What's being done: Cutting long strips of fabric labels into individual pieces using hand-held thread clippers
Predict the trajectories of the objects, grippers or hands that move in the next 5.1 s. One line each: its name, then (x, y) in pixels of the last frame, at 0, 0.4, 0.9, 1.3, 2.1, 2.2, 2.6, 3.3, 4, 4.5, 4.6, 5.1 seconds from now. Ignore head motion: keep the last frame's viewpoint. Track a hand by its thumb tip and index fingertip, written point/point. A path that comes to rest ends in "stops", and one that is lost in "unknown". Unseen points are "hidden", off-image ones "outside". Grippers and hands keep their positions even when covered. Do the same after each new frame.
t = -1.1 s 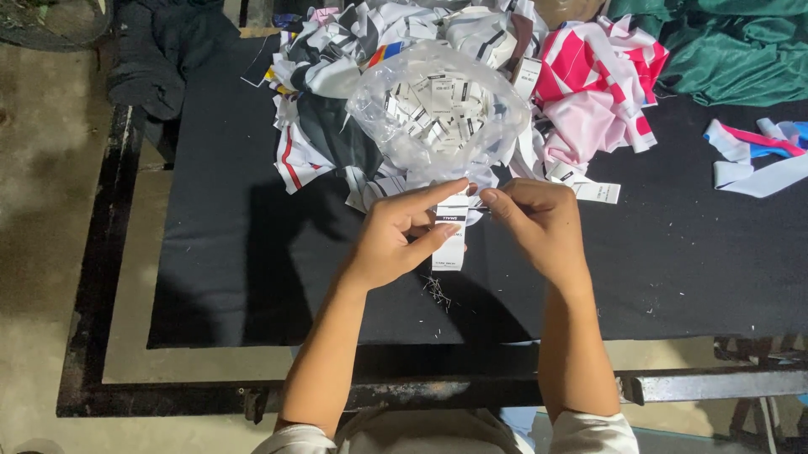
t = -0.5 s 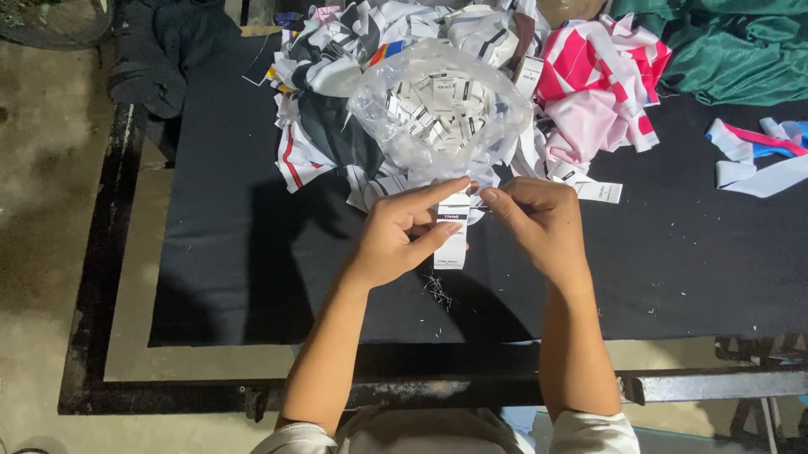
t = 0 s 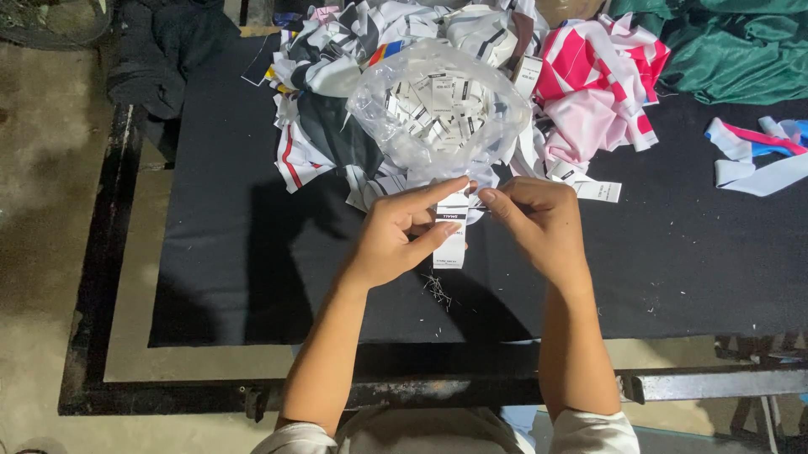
white fabric label strip: (451, 230) (450, 230) (449, 230) (451, 230) (453, 230) (452, 229) (452, 230) (452, 231) (453, 223) (457, 214) stops
red and black thread clippers: (486, 209) (485, 208) (485, 208) (481, 206) (478, 207) (478, 207) (476, 207) (475, 207) (502, 200) (511, 196) (507, 193) (505, 191)
left hand: (456, 222)/(472, 173) (456, 222)/(474, 173) (456, 223)/(474, 174) (455, 225)/(470, 176) (460, 224)/(478, 173) (458, 223)/(476, 176) (454, 227)/(471, 180) (455, 229)/(472, 182) (453, 218)/(464, 175) (456, 206)/(460, 193) (449, 202)/(455, 194) (450, 201)/(451, 197)
right hand: (480, 185)/(490, 221) (479, 186)/(491, 221) (479, 187)/(491, 219) (476, 186)/(486, 220) (471, 187)/(481, 214) (470, 186)/(480, 213) (468, 187)/(476, 210) (466, 190)/(474, 211) (461, 211)/(464, 212) (464, 196)/(471, 202) stops

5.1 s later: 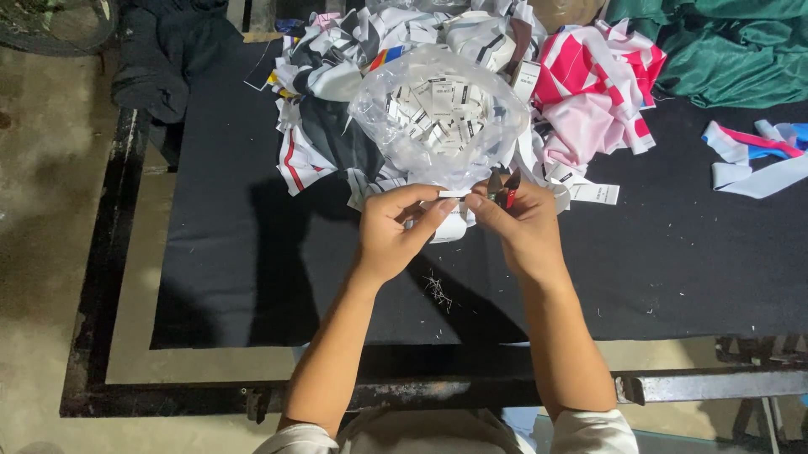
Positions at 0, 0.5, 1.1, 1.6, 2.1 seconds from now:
white fabric label strip: (452, 213) (446, 214) (465, 212) (471, 194) (464, 194)
red and black thread clippers: (504, 192) (518, 179) (526, 176) (536, 166) (526, 166)
left hand: (450, 202)/(451, 198) (443, 197)/(447, 196) (464, 219)/(463, 198) (459, 216)/(459, 194) (453, 215)/(455, 166)
right hand: (464, 194)/(471, 202) (491, 186)/(490, 187) (492, 182)/(498, 190) (507, 169)/(507, 176) (499, 173)/(498, 175)

